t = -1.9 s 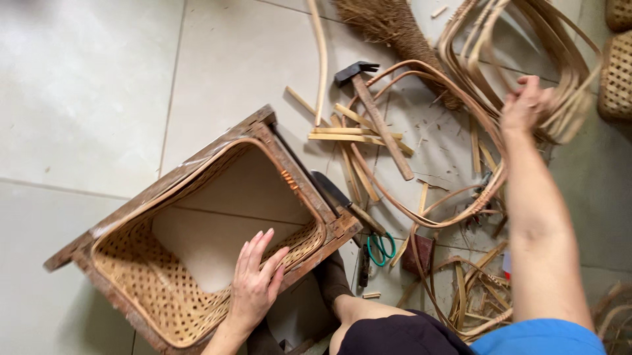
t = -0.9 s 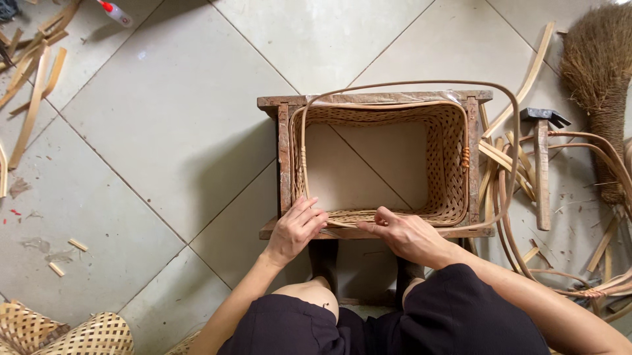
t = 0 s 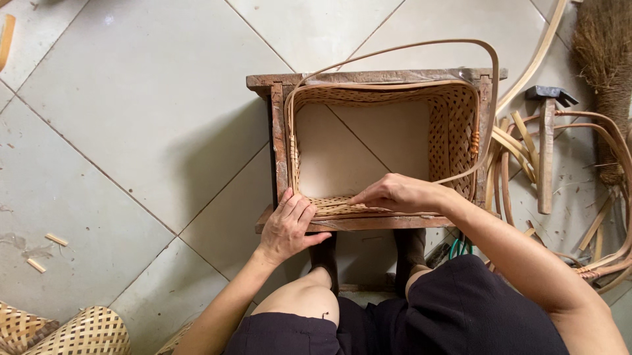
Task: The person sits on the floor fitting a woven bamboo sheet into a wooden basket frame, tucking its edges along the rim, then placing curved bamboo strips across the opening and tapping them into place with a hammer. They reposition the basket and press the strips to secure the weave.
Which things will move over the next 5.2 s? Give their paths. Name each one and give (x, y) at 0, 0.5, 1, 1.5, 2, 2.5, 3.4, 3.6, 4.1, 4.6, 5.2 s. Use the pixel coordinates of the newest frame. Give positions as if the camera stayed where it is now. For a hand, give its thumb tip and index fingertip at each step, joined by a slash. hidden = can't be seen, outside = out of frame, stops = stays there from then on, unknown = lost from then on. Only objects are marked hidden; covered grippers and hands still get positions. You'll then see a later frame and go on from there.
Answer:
wooden frame holding a woven bamboo basket: (380, 151) (380, 151) (380, 151) (380, 151) (380, 151) (380, 151) (372, 166) (375, 166) (377, 159) (376, 153) (376, 153)
thin bamboo rim hoop: (390, 128) (388, 139) (382, 142) (376, 131) (376, 143) (371, 143) (372, 147) (374, 146) (379, 145) stops
left hand: (327, 235)/(313, 206) (325, 235)/(310, 215) (323, 239)/(311, 219) (323, 241)/(311, 223) (325, 239)/(310, 220) (325, 236)/(310, 219) (332, 230)/(315, 212) (331, 233)/(316, 212) (334, 236)/(316, 214) (333, 237)/(314, 223) (333, 239)/(313, 223)
right hand: (371, 207)/(350, 201) (365, 219)/(347, 211) (490, 114)/(499, 113) (477, 97)/(483, 97) (472, 138)/(490, 128) (460, 225)/(452, 204) (418, 227)/(423, 213) (423, 229)/(421, 214) (315, 163)/(324, 148) (293, 153)/(302, 150) (364, 79)/(364, 56)

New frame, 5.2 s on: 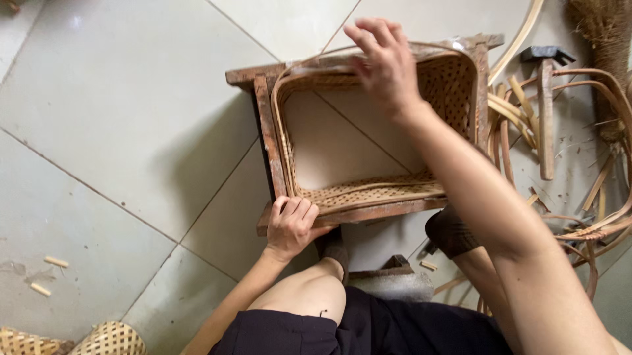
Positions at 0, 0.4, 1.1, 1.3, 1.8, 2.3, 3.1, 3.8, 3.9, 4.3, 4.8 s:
thin bamboo rim hoop: (373, 126) (372, 131) (378, 139) (378, 137) (362, 141) (360, 140) (362, 136) (356, 138) (363, 139) stops
left hand: (335, 226)/(313, 212) (316, 201)/(300, 196) (284, 131)/(261, 129) (283, 129)/(262, 127) (371, 107)/(385, 90) (384, 117)/(377, 117) (390, 97)/(382, 93) (379, 108)/(372, 104) (379, 108)/(371, 104) (372, 112)/(369, 91) (392, 105)/(367, 59)
right hand: (349, 55)/(347, 28) (365, 73)/(361, 71) (373, 115)/(375, 112) (366, 107)/(368, 107) (420, 109)/(418, 93) (477, 123)/(481, 111) (478, 117)/(494, 119) (441, 165)/(443, 137) (448, 113)/(473, 71) (469, 97)/(459, 53) (349, 222)/(356, 211)

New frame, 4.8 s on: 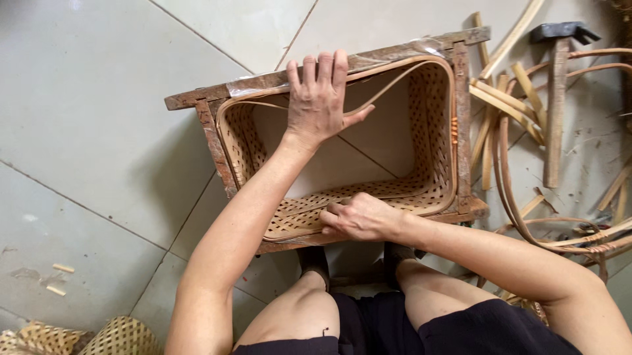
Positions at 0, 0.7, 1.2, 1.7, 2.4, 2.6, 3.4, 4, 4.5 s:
wooden frame holding a woven bamboo basket: (334, 148) (336, 148) (334, 149) (330, 150) (334, 149) (333, 148) (343, 142) (353, 141) (352, 141)
left hand: (372, 102)/(337, 51) (369, 104)/(336, 59) (367, 105)/(334, 64) (367, 100)/(333, 70) (373, 93)/(342, 55) (359, 135)/(350, 86) (368, 231)/(359, 191) (364, 225)/(370, 195) (368, 229)/(370, 198)
right hand: (327, 233)/(336, 219) (318, 229)/(327, 216) (315, 222)/(320, 206) (316, 225)/(322, 209) (320, 223)/(329, 209) (389, 206)/(386, 187) (290, 172)/(297, 159) (242, 172)/(262, 164) (236, 170)/(258, 165)

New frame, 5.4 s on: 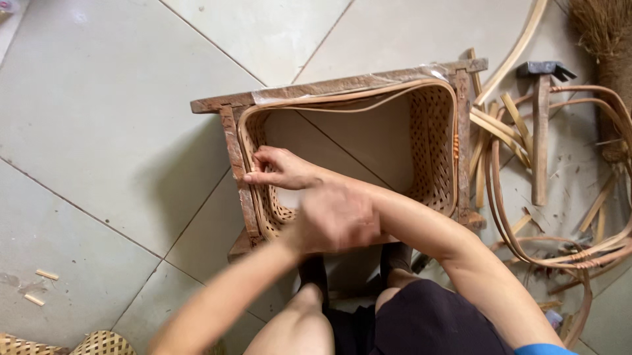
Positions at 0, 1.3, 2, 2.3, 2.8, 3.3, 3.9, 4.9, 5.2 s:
wooden frame holding a woven bamboo basket: (348, 163) (325, 169) (286, 108) (291, 100) (325, 142) (325, 163) stops
thin bamboo rim hoop: (348, 165) (327, 162) stops
curved bamboo strip: (482, 126) (482, 126) (463, 143) (488, 180) outside (461, 146) (409, 126) (347, 125) (344, 125)
left hand: (378, 214)/(364, 197) (376, 253)/(397, 216) (301, 204)/(328, 181) (363, 204)/(363, 175) (388, 266)/(384, 259) (431, 210)/(437, 188) (427, 189)/(430, 179) (396, 176)/(397, 168) (398, 171)/(397, 165)
right hand: (246, 181)/(264, 173) (489, 148)/(485, 146) (453, 196)/(443, 181) (497, 204)/(500, 195) outside (443, 54)/(428, 48) (358, 60)/(374, 62) (306, 84)/(308, 79) (308, 86)/(307, 79)

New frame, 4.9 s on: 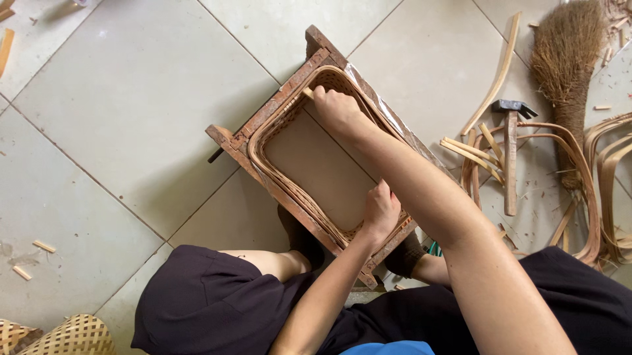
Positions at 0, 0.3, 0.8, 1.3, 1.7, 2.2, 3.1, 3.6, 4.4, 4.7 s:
wooden frame holding a woven bamboo basket: (326, 160) (326, 160) (326, 160) (326, 160) (326, 160) (326, 160) (326, 160) (326, 160) (341, 116) (355, 90)
curved bamboo strip: (355, 136) (353, 135) (374, 144) (372, 138) stops
curved bamboo strip: (502, 77) (502, 77) (502, 77) (498, 87) (460, 111) (353, 158) (337, 163) (349, 153) (364, 111) (364, 111)
left hand: (391, 188)/(392, 182) (393, 185)/(392, 180) (398, 206)/(392, 208) (366, 253)/(364, 240) (389, 229)/(385, 198) (391, 218)/(391, 213) (377, 199)/(375, 195) (384, 182)/(379, 187) (305, 271)/(313, 234) (206, 218)/(214, 196)
right hand: (323, 103)/(324, 100) (324, 105)/(324, 100) (464, 118)/(466, 109) (461, 120)/(458, 116) (453, 68)/(443, 64) (328, 126)/(333, 122) (305, 133)/(301, 122) (321, 136)/(311, 112) (377, 218)/(365, 193) (406, 175)/(398, 155)

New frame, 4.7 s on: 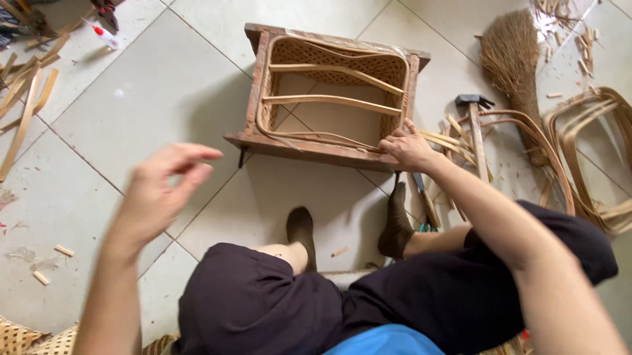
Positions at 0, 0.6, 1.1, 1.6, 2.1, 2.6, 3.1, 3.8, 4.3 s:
wooden frame holding a woven bamboo basket: (334, 97) (335, 102) (335, 101) (327, 127) (329, 135) (329, 134) (329, 128) stops
claw hammer with wooden handle: (477, 136) (477, 136) (477, 136) (477, 136) (477, 144) (477, 156) (423, 107) (435, 147) (435, 213)
left hand: (207, 170)/(214, 155) (260, 146)/(258, 147) (281, 175)/(287, 154) (315, 210)/(318, 178) (338, 223)/(339, 190) (335, 221)/(339, 188) (338, 219)/(342, 187) stops
right hand: (387, 166)/(378, 150) (313, 149)/(309, 149) (338, 153)/(328, 147) (426, 168)/(421, 163) (465, 157)/(478, 139) (466, 153)/(474, 146) (414, 125)/(420, 100) (427, 170)/(436, 147) (429, 233)/(432, 220)

